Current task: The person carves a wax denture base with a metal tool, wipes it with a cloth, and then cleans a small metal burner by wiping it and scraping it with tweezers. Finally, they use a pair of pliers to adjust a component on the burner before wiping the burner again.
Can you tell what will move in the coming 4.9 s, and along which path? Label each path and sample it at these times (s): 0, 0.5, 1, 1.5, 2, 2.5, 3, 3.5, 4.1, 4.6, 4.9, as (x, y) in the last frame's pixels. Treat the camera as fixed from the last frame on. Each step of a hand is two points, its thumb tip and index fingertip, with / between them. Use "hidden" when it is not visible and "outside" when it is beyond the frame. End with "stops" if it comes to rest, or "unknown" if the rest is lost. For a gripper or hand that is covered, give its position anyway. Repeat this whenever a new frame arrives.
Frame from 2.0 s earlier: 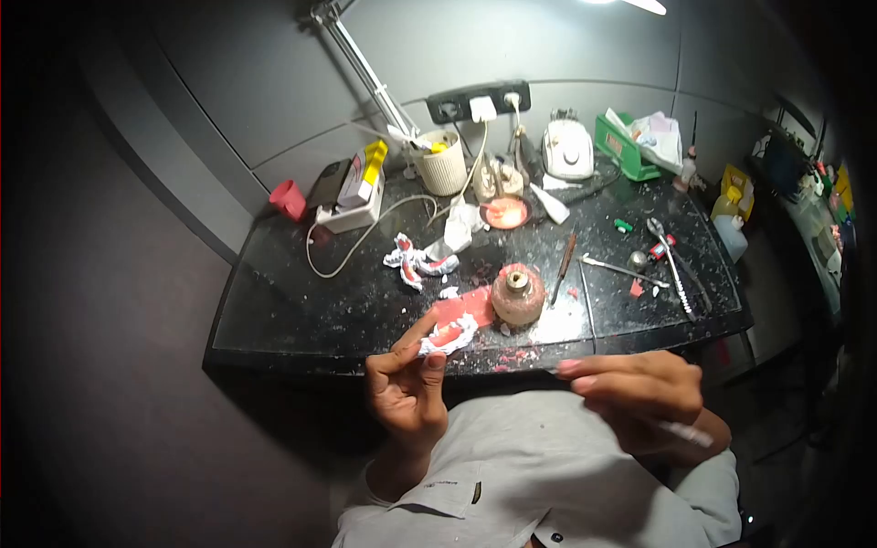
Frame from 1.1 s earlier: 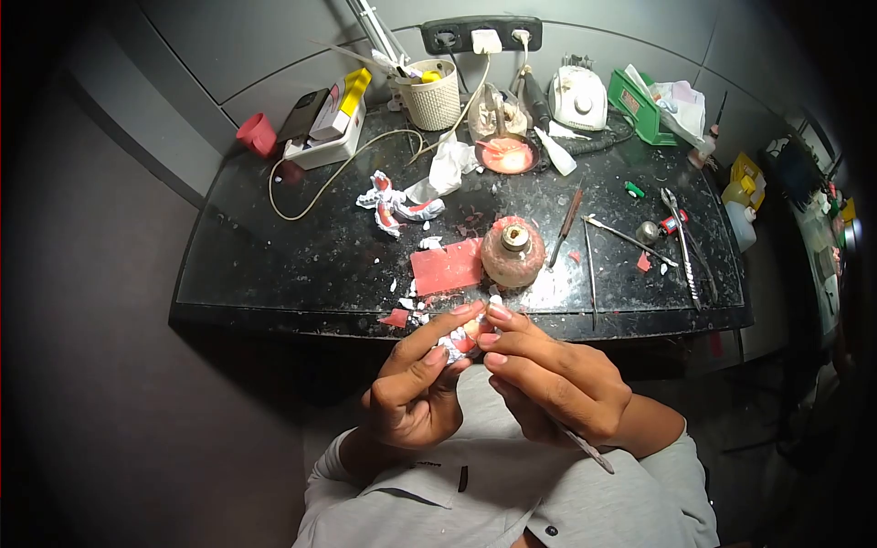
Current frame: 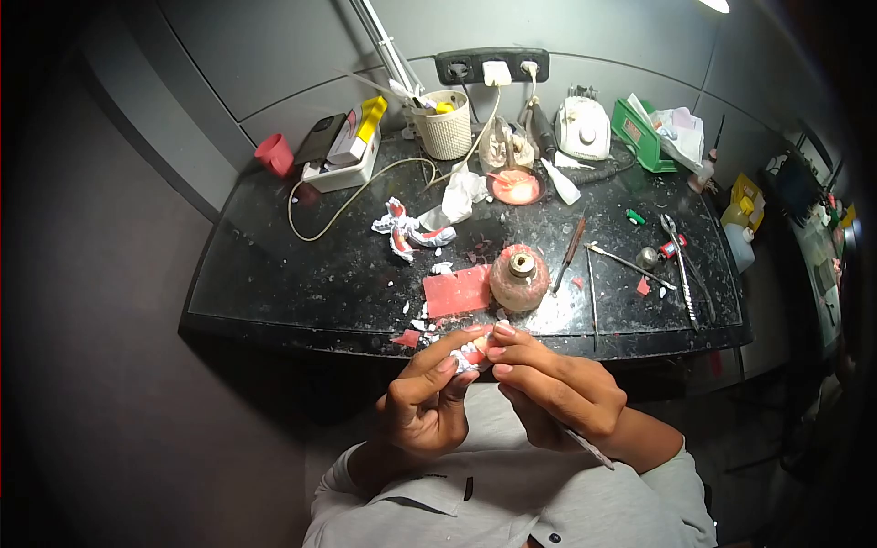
white dental cast with pink wax denture: (474, 352) (476, 353) (476, 366) (475, 366) (473, 366) (474, 367) (474, 366) (474, 374) (473, 348) (485, 355) (483, 355)
flat-handled metal scalpel: (555, 422) (577, 407) (576, 369) (577, 370) (575, 370) (575, 361) (575, 355) (640, 333) (573, 391) (568, 412) (566, 416)
left hand: (472, 370)/(448, 360) (463, 368)/(444, 354) (449, 360)/(455, 334) (447, 359)/(447, 336) (447, 361)/(447, 338) (449, 360)/(447, 337) (450, 359)/(447, 338) (445, 352)/(459, 324) (496, 385)/(473, 299) (507, 391)/(484, 309) (504, 391)/(480, 313)
right hand: (499, 378)/(501, 357) (523, 372)/(521, 358) (516, 370)/(510, 353) (514, 367)/(508, 353) (510, 369)/(504, 355) (516, 365)/(507, 350) (519, 361)/(505, 352) (592, 358)/(588, 338) (524, 355)/(518, 336) (519, 374)/(510, 360) (515, 375)/(509, 361)

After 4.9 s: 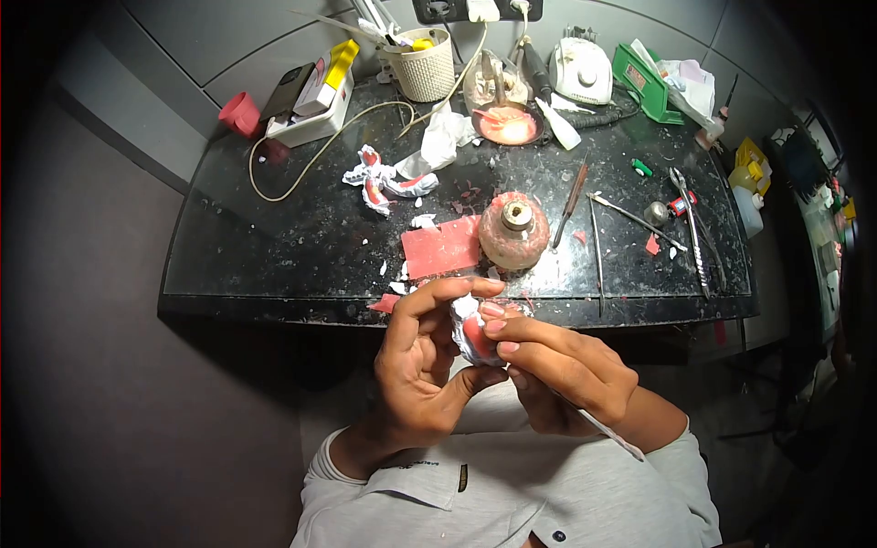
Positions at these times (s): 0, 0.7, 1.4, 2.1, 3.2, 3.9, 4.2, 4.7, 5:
white dental cast with pink wax denture: (474, 330) (468, 337) (466, 345) (465, 346) (472, 332) (470, 334) stops
flat-handled metal scalpel: (575, 408) (589, 392) (594, 379) (596, 381) (606, 371) (572, 397) (575, 396) (581, 395) (590, 378)
left hand: (500, 371)/(468, 279) (486, 385)/(478, 269) (453, 388)/(477, 285) (455, 386)/(476, 286) (502, 370)/(452, 271) unknown
right hand: (513, 354)/(506, 341) (520, 362)/(515, 339) (520, 350)/(516, 344) (519, 357)/(517, 349) (529, 359)/(538, 326) (511, 358)/(503, 341) (514, 360)/(506, 344) (518, 359)/(509, 348) (531, 351)/(520, 343)

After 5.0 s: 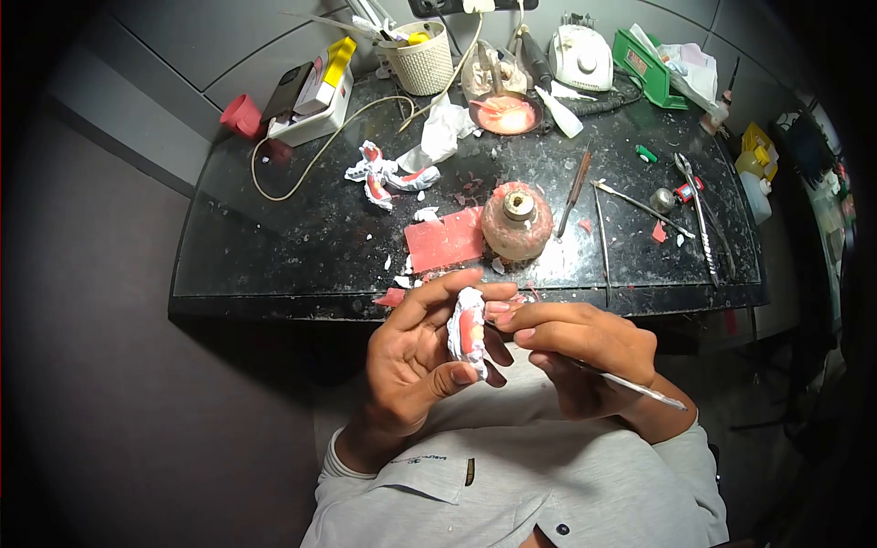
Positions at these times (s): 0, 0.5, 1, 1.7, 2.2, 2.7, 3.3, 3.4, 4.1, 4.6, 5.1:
white dental cast with pink wax denture: (467, 333) (464, 327) (438, 296) (456, 340) hidden hidden (455, 343) (455, 343) (461, 329) (447, 356) (447, 359)
flat-handled metal scalpel: (592, 370) (610, 369) (637, 339) (554, 415) (553, 420) (562, 419) (560, 417) (559, 417) (552, 399) (562, 322) (561, 326)
left hand: (481, 367)/(471, 263) (461, 344)/(465, 260) (361, 279)/(473, 258) (399, 341)/(497, 289) unknown
right hand: (532, 343)/(520, 335) (539, 343)/(532, 326) (579, 320)/(574, 297) (496, 378)/(487, 350) (488, 384)/(481, 358) (489, 386)/(484, 363) (494, 379)/(487, 356) (494, 377)/(487, 355) (506, 351)/(498, 320) (505, 328)/(488, 313) (500, 334)/(483, 320)

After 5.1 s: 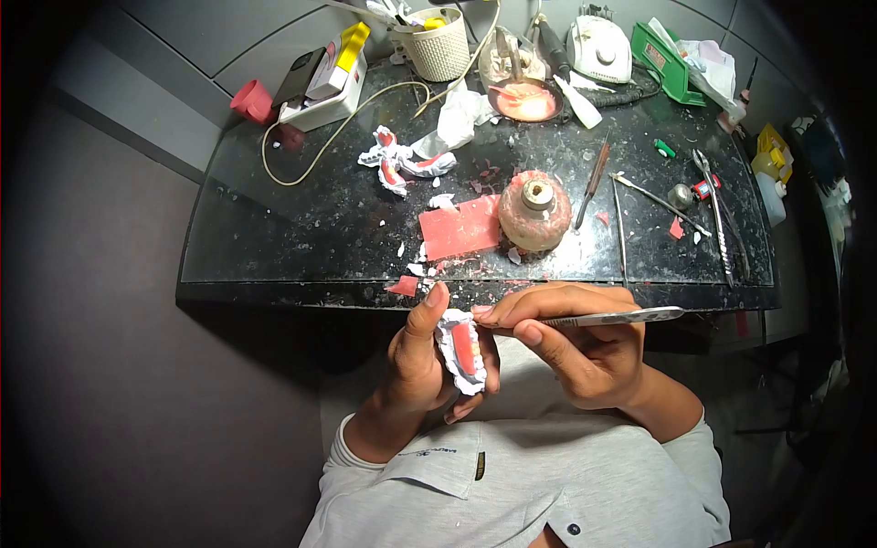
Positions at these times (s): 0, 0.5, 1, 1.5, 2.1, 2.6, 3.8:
white dental cast with pink wax denture: (462, 351) (463, 352) (463, 353) (462, 355) (461, 355) (460, 354) (486, 316)
flat-handled metal scalpel: (581, 321) (582, 319) (581, 324) (582, 320) (580, 317) (579, 316) (580, 399)
left hand: (410, 269)/(487, 365) (414, 269)/(492, 364) (411, 272)/(494, 356) (416, 281)/(501, 349) (417, 277)/(485, 370) (420, 275)/(483, 377) (464, 364)/(496, 254)
right hand: (518, 327)/(501, 311) (518, 327)/(501, 311) (516, 331)/(499, 316) (517, 333)/(500, 318) (518, 330)/(500, 318) (517, 330)/(502, 322) (522, 360)/(512, 345)

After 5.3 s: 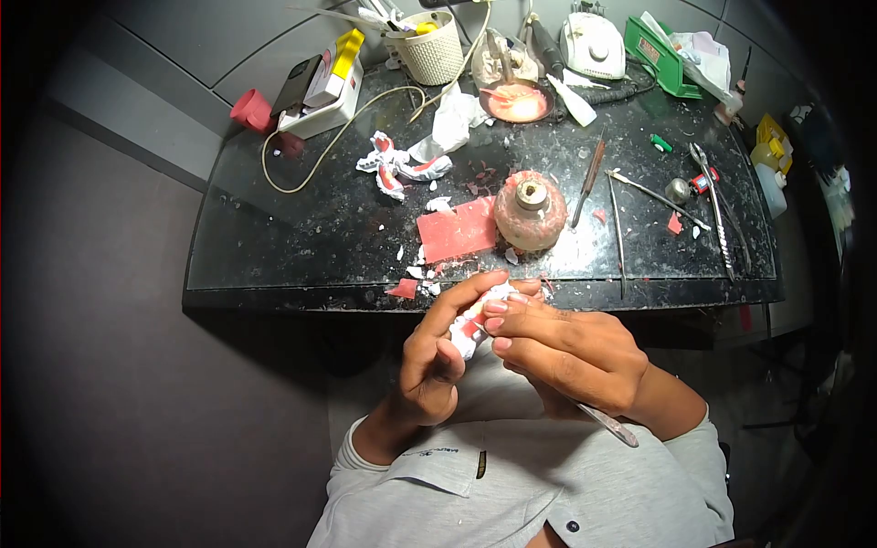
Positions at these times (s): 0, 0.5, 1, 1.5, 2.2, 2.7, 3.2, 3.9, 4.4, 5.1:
white dental cast with pink wax denture: (478, 319) (477, 323) (476, 324) (474, 326) (469, 340) (471, 344) (471, 342) (460, 313) (465, 314) (468, 320)
flat-handled metal scalpel: (571, 400) (577, 393) (575, 392) (630, 342) (578, 332) (577, 320) (577, 316) (600, 298) (572, 361) (566, 365)
left hand: (443, 347)/(495, 265) (447, 349)/(501, 271) (441, 344)/(498, 278) (385, 310)/(515, 308) (401, 300)/(499, 332) (416, 301)/(494, 345) (414, 299)/(495, 344) (389, 269)/(489, 320) (406, 295)/(484, 288) (423, 307)/(494, 297)
right hand: (521, 355)/(506, 336) (515, 362)/(503, 335) (517, 352)/(503, 330) (564, 310)/(557, 282) (509, 332)/(502, 315) (514, 329)/(501, 316) (513, 330)/(502, 318) (542, 310)/(533, 290) (509, 338)/(505, 317) (501, 340)/(495, 326)

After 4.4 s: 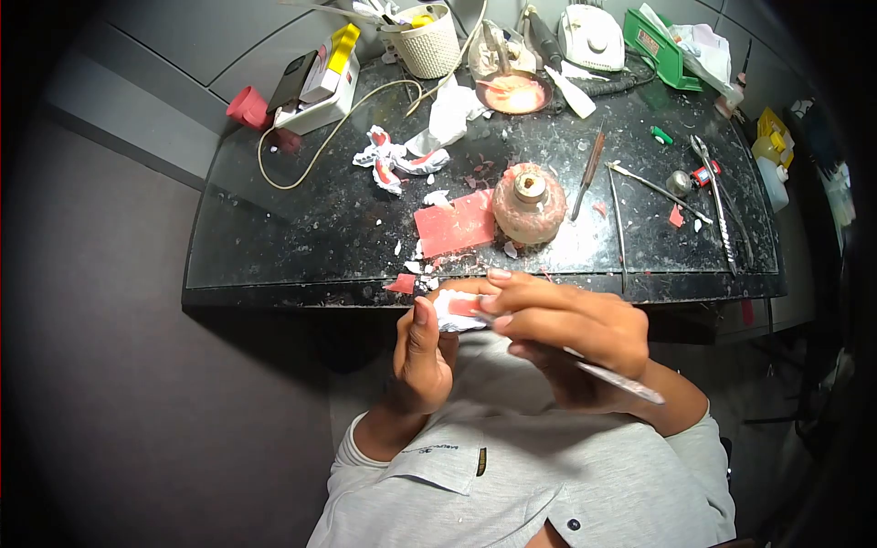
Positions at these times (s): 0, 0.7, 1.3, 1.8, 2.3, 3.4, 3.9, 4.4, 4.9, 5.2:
white dental cast with pink wax denture: (463, 310) (466, 315) (468, 315) (480, 326) (481, 331) (425, 288) (422, 242) (479, 211) (432, 210) (427, 206)
flat-handled metal scalpel: (571, 359) (565, 363) (565, 359) (569, 291) (569, 280) (645, 166) (650, 178) stops
thin metal wax carver: (619, 225) (619, 225) (619, 225) (619, 225) (619, 225) (619, 225) (623, 198) (655, 64) (619, 96) (618, 102)
left hand: (403, 291)/(482, 282) (420, 302)/(493, 292) (433, 306)/(490, 288) (445, 324)/(490, 329) (443, 311)/(493, 339) (410, 259)/(451, 293) (433, 236)/(457, 238) (486, 190)/(511, 201) (410, 209)/(432, 167) (396, 201)/(427, 157)
right hand: (507, 334)/(503, 313) (499, 336)/(493, 322) (500, 333)/(491, 318) (510, 315)/(502, 304) (511, 298)/(501, 297) (650, 179)/(644, 176) (621, 202)/(639, 208) (634, 53)/(629, 52) (616, 74)/(611, 75) (612, 82)/(612, 88)

